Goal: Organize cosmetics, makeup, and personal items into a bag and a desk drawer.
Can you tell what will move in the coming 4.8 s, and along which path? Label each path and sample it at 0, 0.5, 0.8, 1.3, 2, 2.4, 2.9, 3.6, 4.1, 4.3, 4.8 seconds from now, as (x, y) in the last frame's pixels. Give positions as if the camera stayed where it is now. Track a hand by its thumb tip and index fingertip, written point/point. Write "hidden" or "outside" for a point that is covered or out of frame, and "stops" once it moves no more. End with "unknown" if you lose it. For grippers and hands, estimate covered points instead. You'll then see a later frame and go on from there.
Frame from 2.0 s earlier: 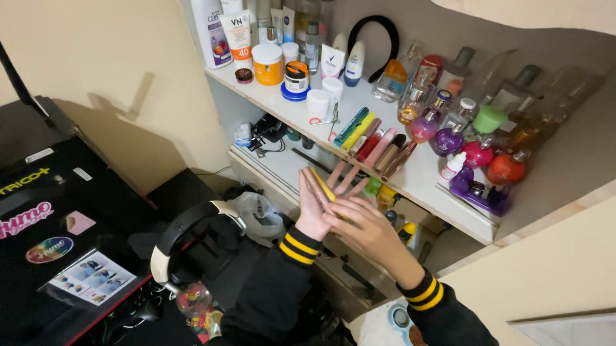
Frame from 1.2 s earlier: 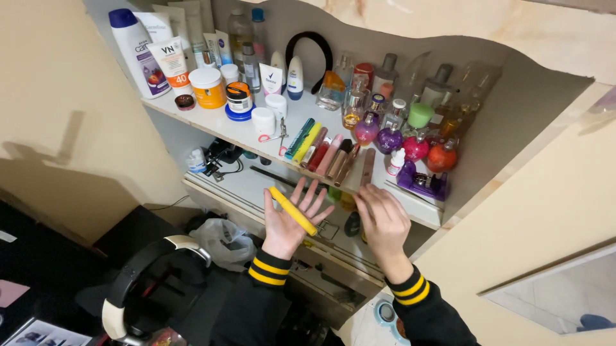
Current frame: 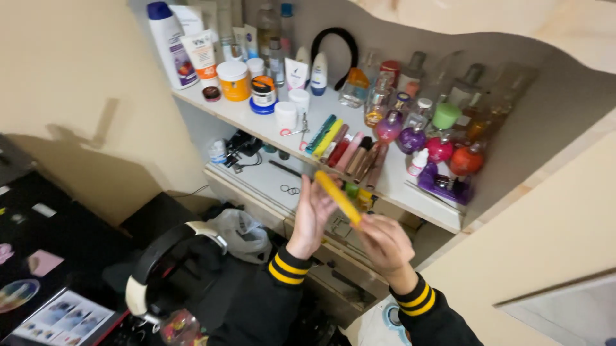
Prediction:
yellow mascara tube: (338, 198) (397, 174) (391, 167) (391, 164) (393, 170) (393, 170) hidden hidden hidden hidden hidden
left hand: (303, 178)/(335, 177) (379, 198)/(385, 176) (374, 192)/(382, 173) (360, 189)/(376, 169) (362, 196)/(365, 178) (323, 230)/(323, 221) outside outside unknown
right hand: (352, 226)/(361, 221) (387, 201)/(391, 195) (382, 200)/(383, 190) (380, 196)/(384, 186) (381, 207)/(385, 200) (345, 238)/(347, 234) outside outside outside outside outside

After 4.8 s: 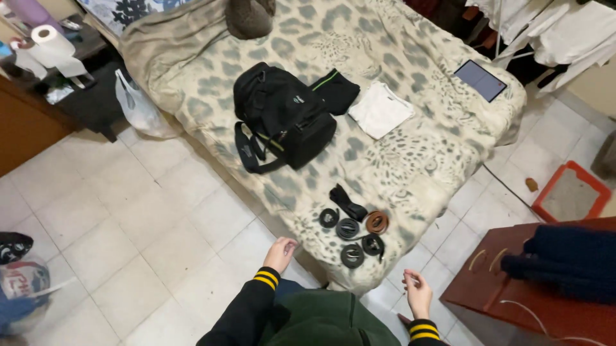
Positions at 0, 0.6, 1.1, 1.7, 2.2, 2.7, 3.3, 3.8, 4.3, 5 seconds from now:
navy blue cloth: (568, 261) (568, 261) (568, 261) (568, 261) (580, 250) (563, 247) (559, 244) (537, 227) (527, 220) (542, 223)
white cable: (527, 309) (527, 309) (527, 309) (527, 309) outside outside outside outside stops
left hand: (293, 247)/(296, 244) (346, 227)/(348, 228) (431, 219)/(432, 219) (596, 234)/(595, 233) outside outside outside/(615, 247) (597, 233)/(594, 230) (581, 223)/(575, 221) (549, 225)/(542, 222)
right hand: (407, 273)/(406, 270) (467, 278)/(467, 276) outside outside outside outside outside outside outside outside

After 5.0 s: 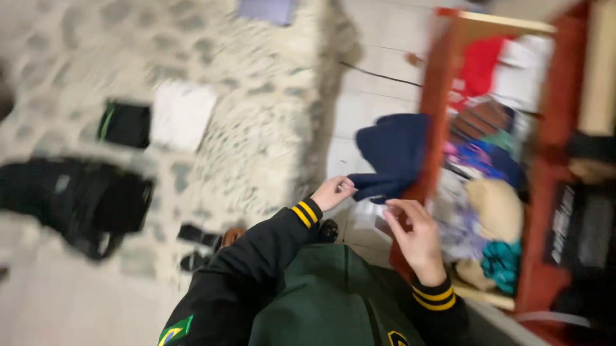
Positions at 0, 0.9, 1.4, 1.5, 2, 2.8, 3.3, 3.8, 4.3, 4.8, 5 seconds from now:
rolled brown belt: (233, 236) (233, 236) (229, 243) (229, 246) (238, 245) (221, 214) (344, 213) (453, 256) (437, 246) (454, 247) (451, 250)
rolled dark grey belt: (226, 290) (226, 290) (220, 288) (219, 288) (231, 285) (168, 253) (276, 193) (425, 214) (481, 214) (450, 213) (439, 215)
left hand: (352, 188)/(350, 184) (244, 276)/(244, 274) (234, 293)/(217, 289) (237, 291)/(209, 288) (245, 287)/(217, 287) (187, 258)/(157, 242) (282, 213)/(278, 167) (408, 234)/(445, 191) (443, 216)/(515, 202) (451, 210)/(470, 210) (445, 208)/(450, 212)
right hand: (387, 211)/(391, 202) (223, 234)/(221, 231) (233, 244)/(224, 231) (236, 251)/(219, 236) (242, 253)/(231, 237) (214, 221)/(220, 197) (332, 223)/(357, 190) (441, 259)/(467, 235) (425, 260)/(446, 238) (442, 262)/(464, 234) (444, 260)/(456, 237)

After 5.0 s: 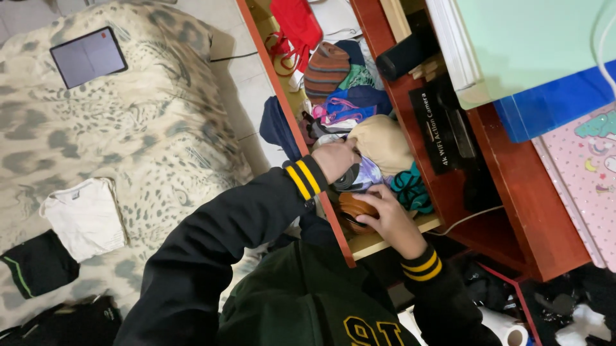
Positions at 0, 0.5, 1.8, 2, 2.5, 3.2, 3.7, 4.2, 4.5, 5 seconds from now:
rolled black belt: (238, 307) (238, 307) (238, 307) (239, 303) (236, 301) (203, 318) (154, 316) (233, 276) (330, 141) (316, 125)
rolled black belt with grey edges: (205, 332) (205, 332) (205, 332) (210, 323) (208, 325) outside outside (171, 311) (218, 253) (250, 178)
left hand: (346, 164)/(354, 163) (330, 172)/(348, 150) (216, 341)/(212, 345) (217, 320)/(219, 333) (206, 313)/(214, 336) outside outside (189, 327)/(154, 290) (234, 276)/(204, 231) (266, 203)/(232, 148)
right hand: (358, 220)/(356, 194) (351, 199)/(353, 182) (219, 305)/(218, 298) (240, 300)/(243, 284) (240, 309)/(242, 289) (207, 321)/(204, 311) (160, 319)/(153, 301) (239, 287)/(231, 240) (324, 152)/(338, 112) (317, 137)/(315, 107)

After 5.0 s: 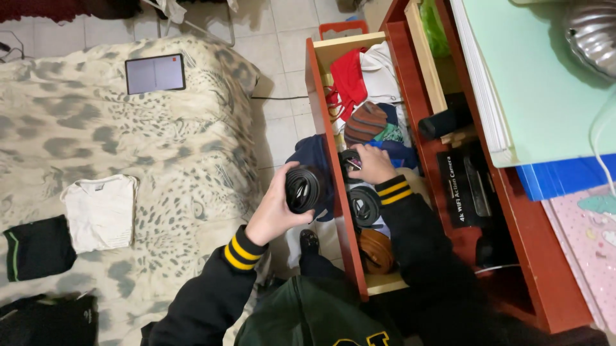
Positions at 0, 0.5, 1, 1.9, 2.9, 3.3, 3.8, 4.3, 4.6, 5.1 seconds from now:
rolled black belt: (351, 163) (345, 165) (339, 166) stops
rolled black belt with grey edges: (303, 189) (344, 164) (366, 117) (324, 121) stops
small rolled black belt with eyelets: outside outside outside outside outside outside outside outside outside (167, 264)
folded wide black belt: (157, 334) (157, 334) (157, 334) (157, 334) (157, 334) (157, 334) (157, 342) outside (85, 343) (195, 267)
left hand: (311, 213)/(295, 162) (347, 190)/(332, 132) (322, 169)/(310, 139) (264, 179)/(265, 174) outside outside outside outside outside (181, 278)/(159, 248)
right hand: (350, 174)/(352, 148) (339, 172)/(332, 133) (365, 112)/(369, 100) (320, 115)/(323, 102) outside (177, 312)/(181, 308) (176, 333)/(179, 322) (138, 343)/(139, 336) (123, 327)/(123, 313) (228, 267)/(227, 237)

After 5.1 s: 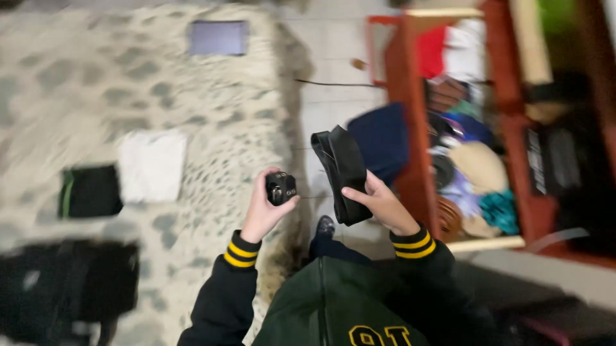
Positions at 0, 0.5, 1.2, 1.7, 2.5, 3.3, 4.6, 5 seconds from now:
small rolled black belt with eyelets: (280, 187) (415, 141) (454, 92) (440, 50) (430, 60) (430, 60) (430, 60) hidden
folded wide black belt: (342, 175) (486, 171) (488, 170) (494, 128) (480, 140) (494, 149) hidden hidden
left hand: (297, 199)/(278, 170) (423, 160)/(425, 120) (452, 112)/(472, 73) (427, 70)/(453, 35) (443, 87)/(466, 61) (481, 147)/(480, 149) (360, 114)/(359, 113) (254, 148)/(253, 144)
right hand: (347, 192)/(342, 168) (480, 188)/(475, 174) (478, 196)/(498, 186) (470, 152)/(480, 143) (463, 163)/(465, 161) (466, 176)/(485, 167) (395, 108)/(396, 101) (269, 111)/(263, 107)

